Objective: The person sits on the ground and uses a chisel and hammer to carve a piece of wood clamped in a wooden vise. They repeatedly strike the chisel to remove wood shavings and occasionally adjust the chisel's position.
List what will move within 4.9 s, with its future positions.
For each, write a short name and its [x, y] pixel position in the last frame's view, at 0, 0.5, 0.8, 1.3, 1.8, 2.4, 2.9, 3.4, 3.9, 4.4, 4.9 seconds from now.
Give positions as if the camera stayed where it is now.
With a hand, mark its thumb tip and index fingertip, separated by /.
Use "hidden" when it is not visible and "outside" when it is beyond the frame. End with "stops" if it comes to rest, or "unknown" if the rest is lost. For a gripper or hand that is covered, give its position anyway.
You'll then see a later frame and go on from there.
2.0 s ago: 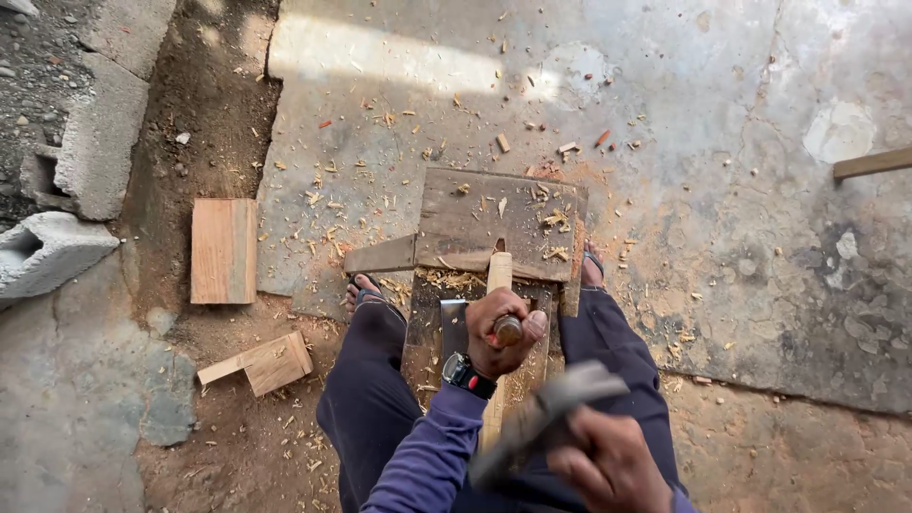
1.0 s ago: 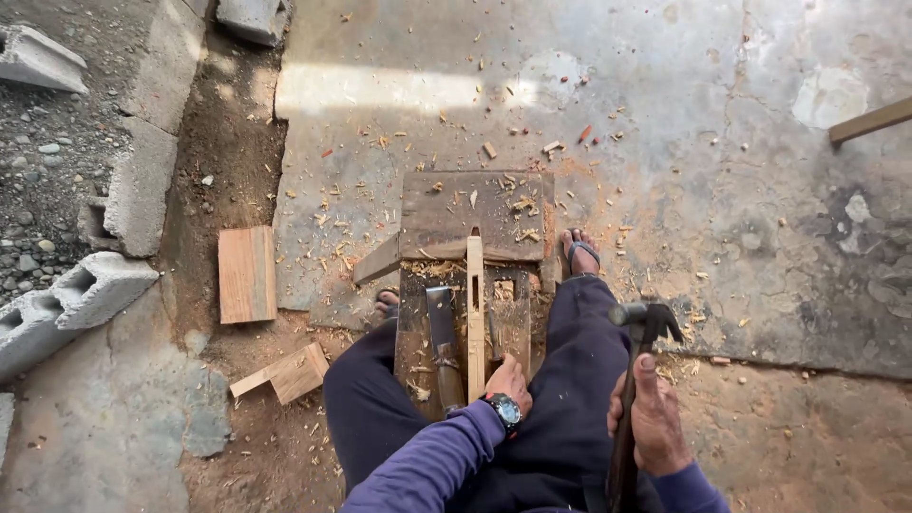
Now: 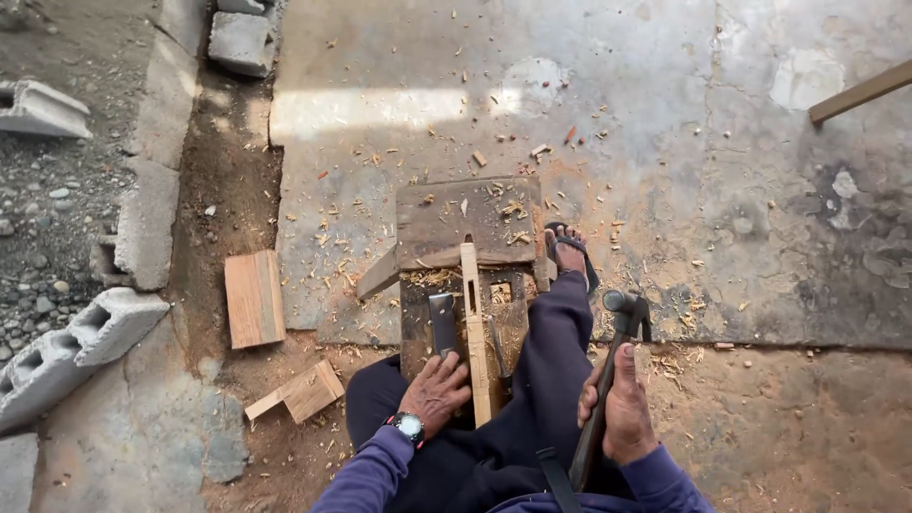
claw hammer: [613, 370] [622, 375] [611, 406] [615, 410] [607, 404] [598, 397] [561, 293] [519, 292] [549, 316] [532, 304] [513, 314]
wide chisel with wooden handle: [446, 342] [412, 339] [380, 288] [416, 250] [473, 253] [493, 267] [499, 275] [481, 280] [488, 271] [487, 289] [478, 294]
left hand: [455, 397]/[457, 390] [422, 360]/[434, 340] [397, 293]/[372, 264] [420, 230]/[386, 204] [514, 262]/[498, 246] [529, 283]/[509, 261] [523, 294]/[516, 266] [505, 296]/[506, 265] [504, 278]/[500, 262] [512, 302]/[513, 274] [503, 313]/[504, 288]
right hand: [632, 349]/[597, 379] [646, 359]/[605, 388] [610, 405]/[593, 422] [583, 428]/[591, 426] [581, 417]/[590, 415] [595, 401]/[577, 398] [558, 309]/[555, 306] [515, 312]/[538, 312] [543, 335]/[559, 351] [534, 317]/[552, 325] [513, 328]/[543, 334]

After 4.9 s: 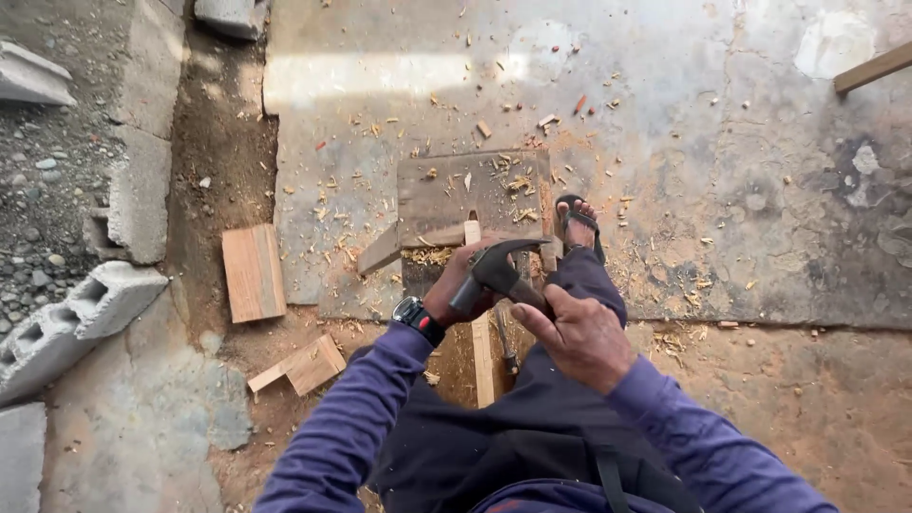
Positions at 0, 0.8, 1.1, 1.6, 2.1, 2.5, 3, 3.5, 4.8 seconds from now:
claw hammer: [522, 292] [569, 276] [558, 281] [530, 287] [558, 277] [606, 301] [612, 294] [602, 366] [595, 341]
wide chisel with wooden handle: [484, 271] [506, 265] [494, 274] [484, 272] [486, 224] [499, 226] [501, 253] [534, 366] [450, 261]
left hand: [512, 290]/[512, 264] [530, 288]/[524, 252] [515, 288]/[520, 264] [516, 287]/[520, 260] [517, 240]/[506, 227] [539, 243]/[519, 224] [530, 269]/[516, 246] [557, 386]/[559, 364] [483, 247]/[467, 249]
right hand: [523, 307]/[553, 312] [554, 298]/[566, 307] [554, 303]/[574, 310] [529, 314]/[559, 316] [554, 305]/[566, 320] [601, 329]/[598, 344] [600, 318]/[594, 323] [601, 360]/[588, 384] [573, 397]/[592, 391]

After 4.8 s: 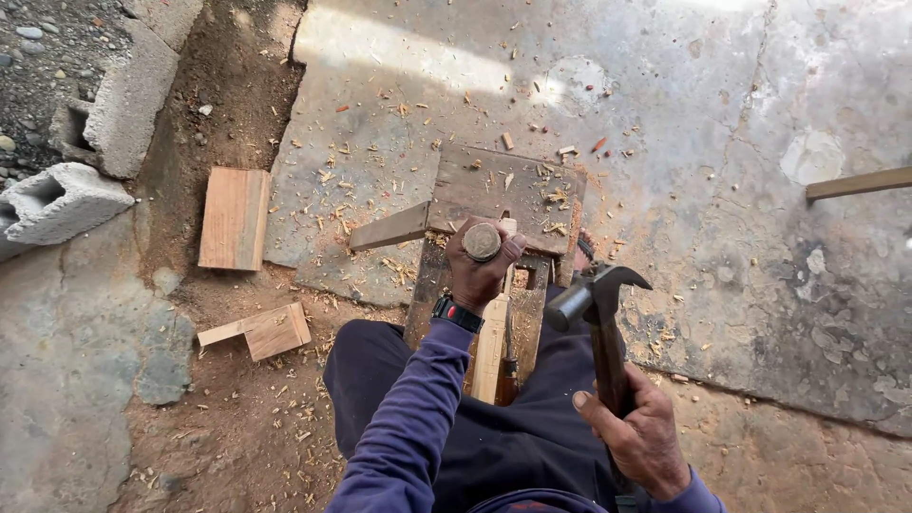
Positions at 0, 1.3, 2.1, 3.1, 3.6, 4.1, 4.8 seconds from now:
claw hammer: [607, 349] [536, 265] [556, 271] [578, 246] [580, 244] [574, 266] [593, 308]
wide chisel with wooden handle: [483, 247] [492, 255] [507, 270] [503, 264] [504, 263] [481, 215] [490, 254]
left hand: [520, 239]/[503, 238] [521, 243]/[519, 226] [536, 277]/[528, 259] [539, 270]/[524, 268] [537, 270]/[525, 254] [514, 209]/[508, 215] [524, 256]/[512, 254]
right hand: [579, 398]/[596, 396] [561, 326]/[558, 269] [568, 337]/[572, 283] [588, 324]/[595, 264] [592, 328]/[594, 267] [589, 344]/[595, 288] [599, 377]/[611, 321]

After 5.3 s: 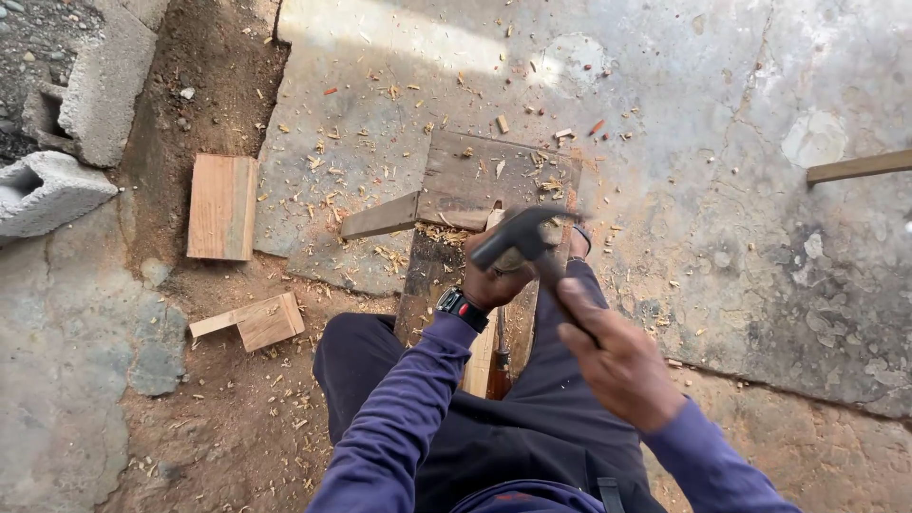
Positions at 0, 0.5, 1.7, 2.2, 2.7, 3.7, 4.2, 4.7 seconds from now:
claw hammer: [551, 271] [626, 345] hidden [646, 499] [537, 470] [512, 426] [528, 379] [541, 443]
narrow chisel with orange handle: [502, 358] [502, 358] [502, 358] [525, 375] [533, 376] [504, 346] [499, 324] [550, 347]
wide chisel with wooden handle: [500, 262] [495, 321] [449, 306] stops
left hand: [535, 264]/[529, 237] [517, 395]/[511, 386] [507, 374]/[503, 377] [530, 405]/[530, 389] [520, 393]/[509, 370] [489, 358]/[490, 349] [481, 341]/[485, 333] [524, 359]/[499, 347]
right hand: [578, 336]/[587, 284] [605, 383]/[607, 374] unknown

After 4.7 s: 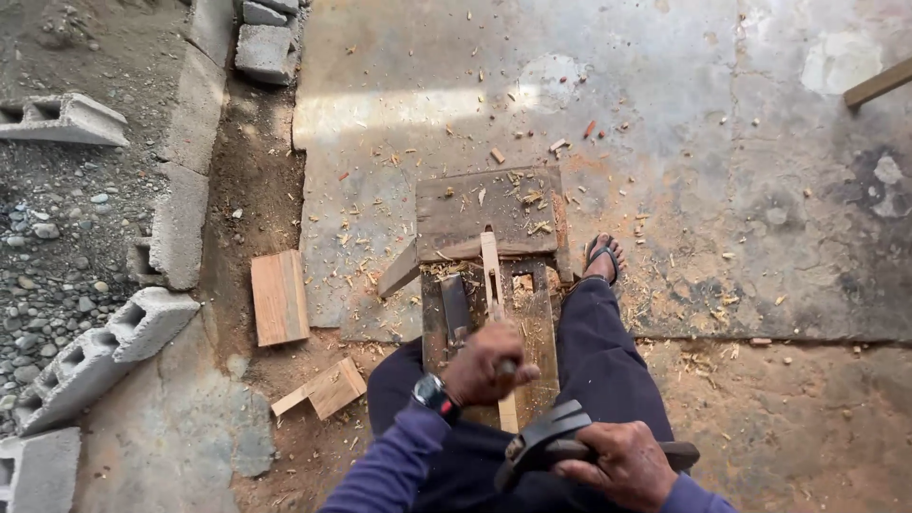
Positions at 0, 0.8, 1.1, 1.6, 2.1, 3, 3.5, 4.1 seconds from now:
claw hammer: [577, 449] [570, 418] [570, 421] [563, 390] [554, 416] [552, 405] [558, 404] [553, 459]
narrow chisel with orange handle: [502, 343] [504, 353] [503, 353] [498, 343] [495, 341] [494, 334] [485, 268] [493, 349]
left hand: [535, 368]/[510, 361] [535, 378]/[517, 377] [537, 376]/[514, 373] [531, 375]/[512, 370] [527, 364]/[511, 356] [523, 369]/[509, 358] [521, 287]/[500, 286] [526, 389]/[505, 372]
right hand: [559, 465]/[576, 442] [554, 439]/[578, 410] [549, 439]/[579, 415] [541, 433]/[562, 404] [533, 430]/[556, 412] [527, 428]/[556, 404] [543, 422]/[568, 408] [534, 479]/[541, 453]

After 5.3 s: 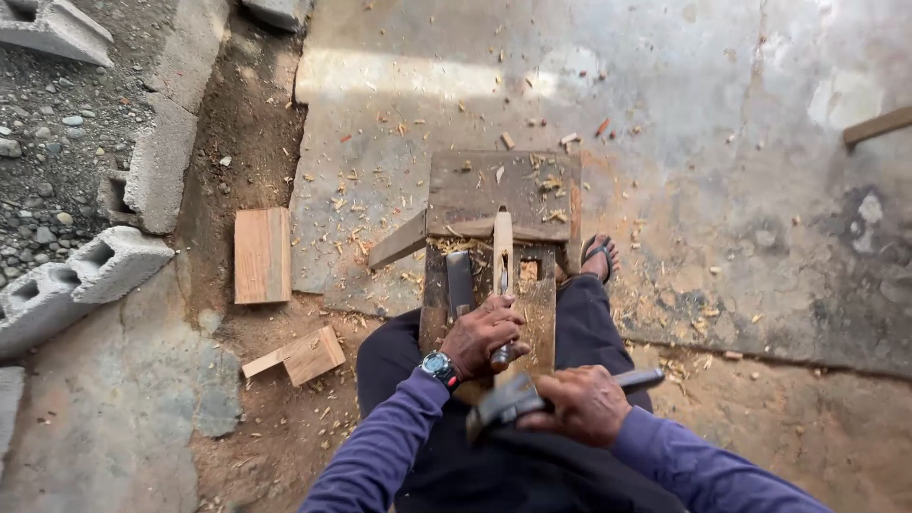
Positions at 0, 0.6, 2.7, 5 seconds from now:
claw hammer: [549, 399] [631, 456] [708, 418] [652, 406]
narrow chisel with orange handle: [502, 318] [514, 326] [551, 287] [511, 294]
left hand: [524, 350]/[514, 341] [555, 352]/[526, 344] [591, 283]/[572, 287] [540, 275]/[525, 278]
right hand: [526, 418]/[554, 395] [616, 464]/[630, 447] [723, 446]/[731, 446] [609, 420]/[624, 426]

